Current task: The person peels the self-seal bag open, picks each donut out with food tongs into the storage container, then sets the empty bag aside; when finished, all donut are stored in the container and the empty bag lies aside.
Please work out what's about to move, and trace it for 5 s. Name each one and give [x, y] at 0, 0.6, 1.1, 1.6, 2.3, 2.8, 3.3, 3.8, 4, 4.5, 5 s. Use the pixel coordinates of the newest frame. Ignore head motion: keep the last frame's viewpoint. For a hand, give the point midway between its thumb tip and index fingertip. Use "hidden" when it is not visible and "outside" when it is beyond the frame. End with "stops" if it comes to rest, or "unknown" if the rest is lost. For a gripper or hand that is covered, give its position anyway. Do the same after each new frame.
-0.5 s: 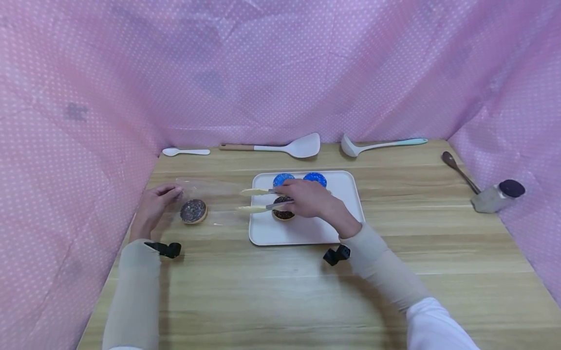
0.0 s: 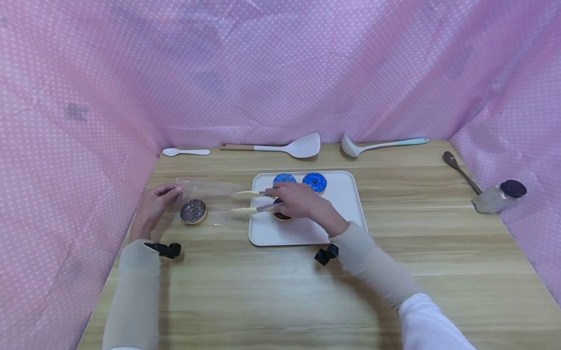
metal tongs with cream tips: [266, 200] [247, 199] [242, 201] [237, 202] [256, 199] [285, 197] [328, 195] [360, 208] [361, 213] [369, 214] [402, 193]
chocolate sprinkle donut: [194, 211] [194, 211] [194, 211] [194, 211] [210, 205] [237, 200] [277, 190] [311, 198] [314, 204] stops
right hand: [265, 203] [247, 201] [242, 201] [236, 203] [257, 200] [290, 197] [334, 197] [368, 212] [371, 217] [378, 217] [407, 194]

